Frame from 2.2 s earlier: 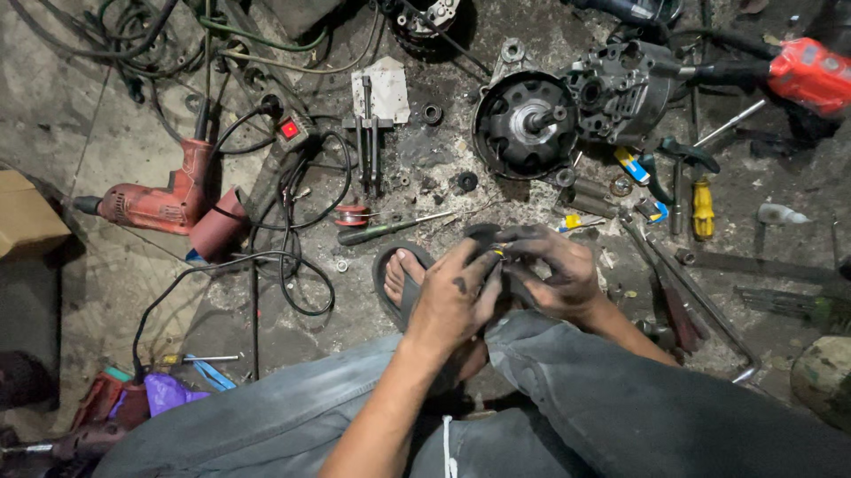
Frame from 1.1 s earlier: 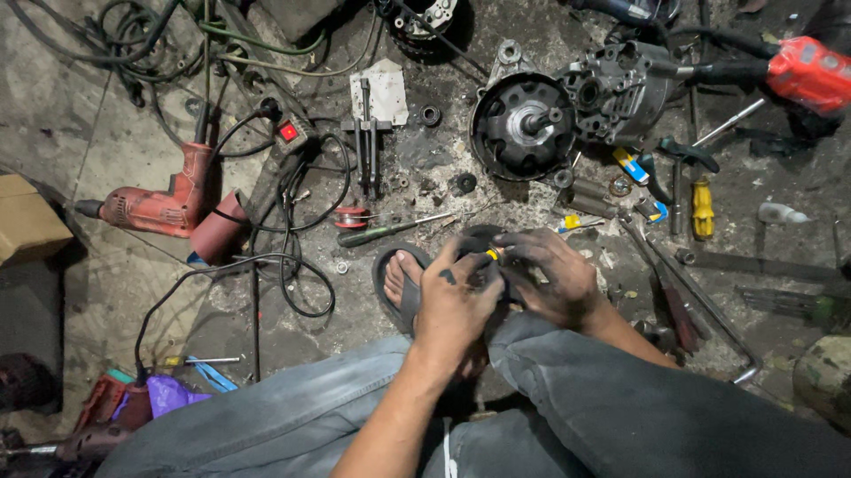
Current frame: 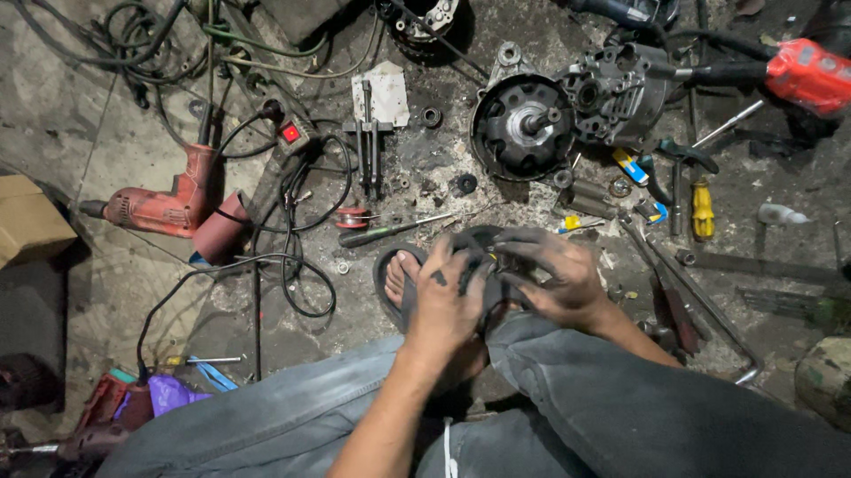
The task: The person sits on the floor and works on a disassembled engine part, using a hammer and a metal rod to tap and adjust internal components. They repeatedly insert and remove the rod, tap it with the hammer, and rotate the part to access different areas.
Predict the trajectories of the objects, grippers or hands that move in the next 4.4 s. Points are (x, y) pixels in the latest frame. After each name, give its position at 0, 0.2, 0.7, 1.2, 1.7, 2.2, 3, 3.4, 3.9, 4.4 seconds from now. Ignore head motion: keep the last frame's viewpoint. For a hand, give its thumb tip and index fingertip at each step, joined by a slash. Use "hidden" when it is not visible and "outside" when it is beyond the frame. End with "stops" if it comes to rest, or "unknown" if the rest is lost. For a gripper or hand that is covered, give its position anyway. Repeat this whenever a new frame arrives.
small ball bearing: (492, 259) (480, 239) (455, 174) (463, 128) (423, 142) (407, 85) (406, 67) (423, 141) (434, 160) (432, 157)
left hand: (482, 255)/(476, 238) (474, 257)/(470, 243) (447, 192)/(438, 176) (447, 144)/(436, 134) (417, 145)/(412, 136) (399, 94)/(395, 78) (399, 69)/(393, 60) (414, 142)/(408, 132) (426, 158)/(421, 152) (425, 158)/(421, 139)
right hand: (498, 264)/(497, 230) (492, 258)/(489, 228) (469, 191)/(466, 152) (470, 153)/(467, 122) (429, 160)/(427, 139) (415, 101)/(415, 82) (416, 85)/(417, 58) (432, 153)/(431, 128) (443, 174)/(441, 153) (445, 170)/(445, 150)

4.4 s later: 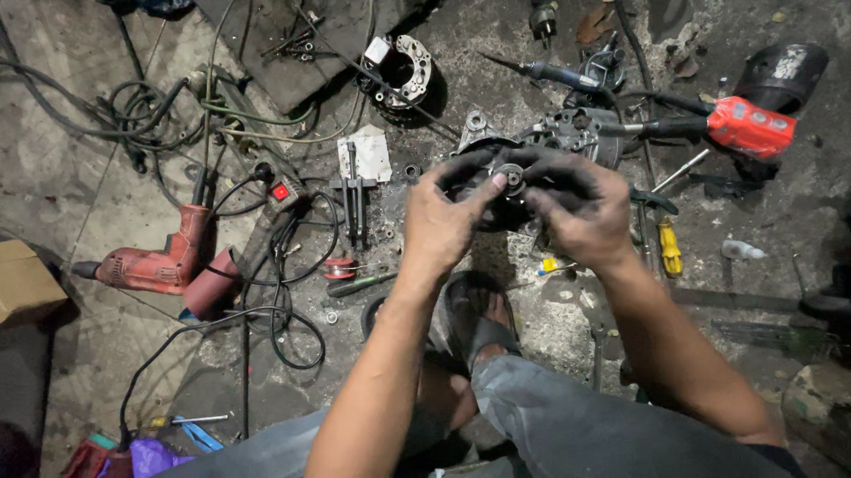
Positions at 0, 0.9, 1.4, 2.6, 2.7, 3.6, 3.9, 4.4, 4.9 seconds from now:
small ball bearing: (509, 178) (521, 175) (518, 191) (483, 224) (482, 227) (476, 231) (479, 225) stops
left hand: (501, 179)/(489, 155) (510, 173)/(497, 153) (504, 187)/(492, 170) (470, 226)/(467, 221) (469, 227)/(466, 223) (466, 234)/(458, 226) (464, 231)/(453, 225) (467, 231)/(450, 226) (459, 225)/(445, 203)
right hand: (529, 196)/(530, 167) (536, 178)/(535, 161) (535, 192)/(534, 172) (495, 229)/(490, 215) (497, 230)/(491, 219) (488, 229)/(481, 216) (495, 221)/(487, 205) (493, 223)/(486, 204) (506, 226)/(502, 207)

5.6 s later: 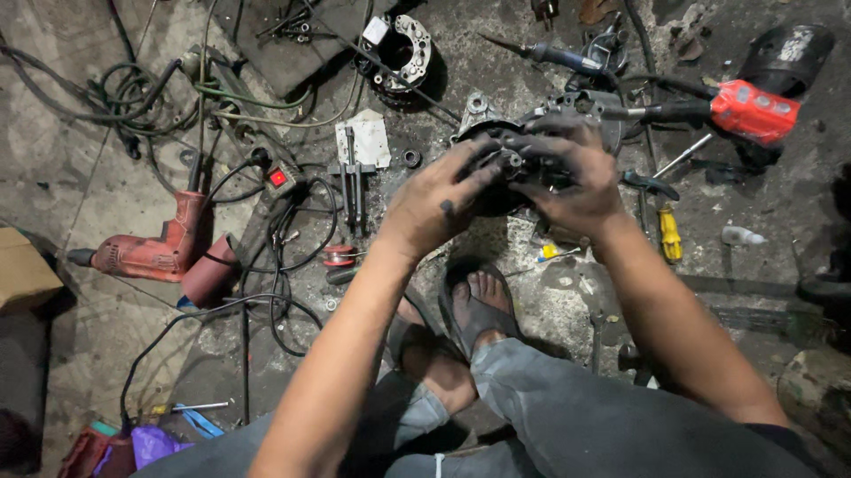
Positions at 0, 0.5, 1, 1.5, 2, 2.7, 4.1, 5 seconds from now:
left hand: (474, 193)/(497, 162) (489, 193)/(481, 145) (495, 194)/(477, 154) (481, 192)/(489, 166) (476, 196)/(487, 186) (513, 201)/(491, 146) (280, 258)/(287, 245) (306, 287)/(313, 261)
right hand: (510, 174)/(522, 137) (518, 187)/(525, 132) (523, 179)/(530, 137) (506, 185)/(507, 169) (512, 181)/(506, 171) (589, 176)/(605, 144) (679, 296)/(695, 258) (733, 320)/(759, 270)

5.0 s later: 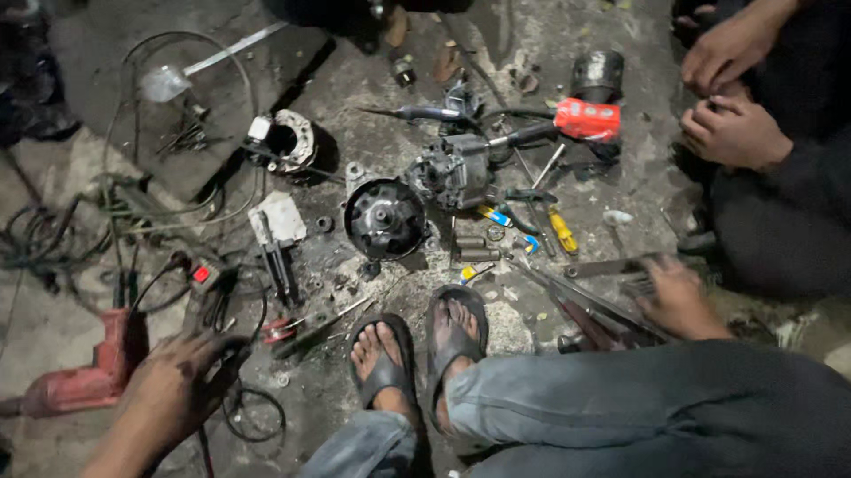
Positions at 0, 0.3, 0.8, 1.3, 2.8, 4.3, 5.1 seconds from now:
claw hammer: (580, 345) (580, 345) (580, 345) (579, 355) (489, 241) (450, 302) (445, 298)
left hand: (237, 369)/(239, 342) (280, 315)/(283, 291) (297, 368)/(281, 361) (304, 370)/(300, 375) (390, 234)/(386, 191) (374, 233)/(364, 202) (372, 242)/(352, 206)
right hand: (631, 296)/(636, 248) (758, 301)/(771, 266) (621, 296)/(622, 278) (586, 384)/(599, 378) (487, 275)/(494, 270) (459, 321)/(467, 309) (453, 315)/(465, 309)

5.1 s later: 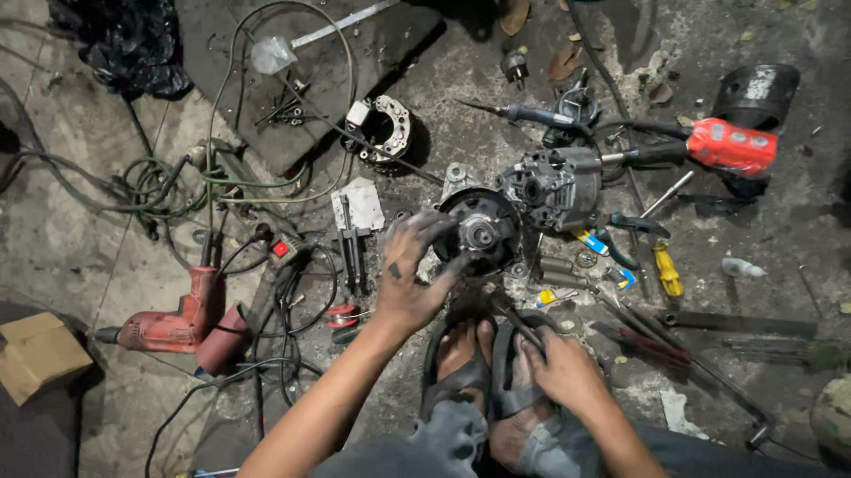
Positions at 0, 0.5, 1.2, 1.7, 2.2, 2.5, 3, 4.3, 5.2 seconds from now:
left hand: (462, 263)/(451, 223) (420, 252)/(421, 232) (488, 264)/(470, 211) (480, 257)/(478, 220) (479, 259)/(477, 214) (472, 266)/(454, 213) (482, 257)/(481, 209) (481, 258)/(481, 213) (491, 250)/(485, 208)

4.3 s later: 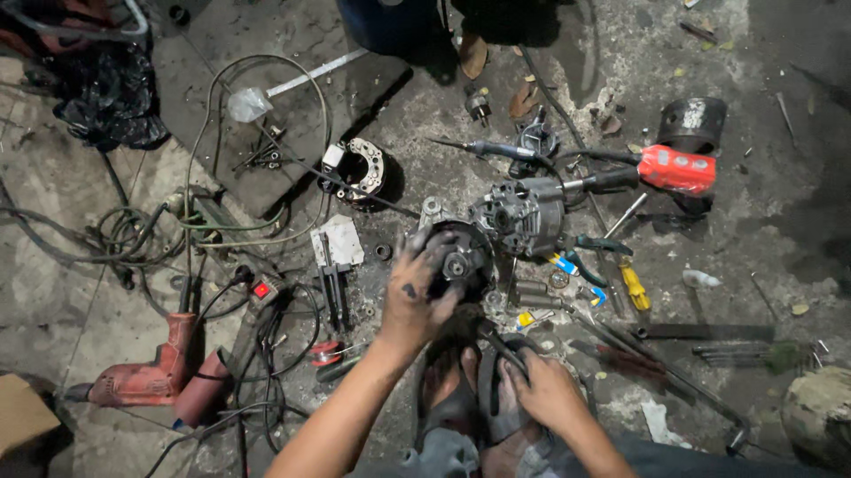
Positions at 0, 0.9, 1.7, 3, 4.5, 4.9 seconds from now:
claw hammer: (501, 347) (499, 345) (504, 352) (512, 360) (520, 321) (605, 268)
long metal socket: (532, 285) (532, 285) (532, 285) (497, 283) (457, 267) (452, 259)
left hand: (457, 288)/(454, 245) (466, 279)/(457, 241) (457, 283)/(439, 241) (413, 295)/(415, 277) (453, 283)/(452, 250) (447, 278)/(445, 245)
right hand: (510, 367)/(520, 359) (510, 368)/(522, 361) (509, 374)/(522, 365) (515, 294)/(520, 262) (530, 330)/(540, 319) (648, 322)/(647, 281)

